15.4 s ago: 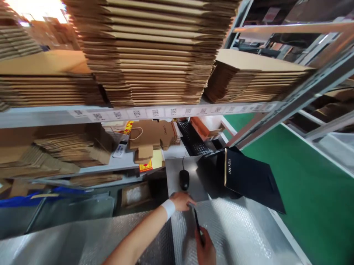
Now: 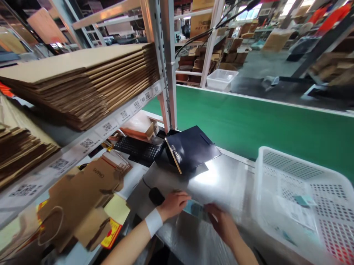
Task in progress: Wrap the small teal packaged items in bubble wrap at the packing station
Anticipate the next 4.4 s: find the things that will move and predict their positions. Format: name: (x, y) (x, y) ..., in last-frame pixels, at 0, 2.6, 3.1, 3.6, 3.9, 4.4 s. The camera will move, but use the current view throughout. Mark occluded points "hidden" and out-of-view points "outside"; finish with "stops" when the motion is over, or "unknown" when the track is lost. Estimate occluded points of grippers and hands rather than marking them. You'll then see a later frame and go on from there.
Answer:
small teal box: (195, 210) hidden (194, 222) (207, 208) (208, 205) (200, 217)
clear bubble wrap sheet: (194, 228) hidden (195, 243) (201, 231) (202, 232) (198, 237)

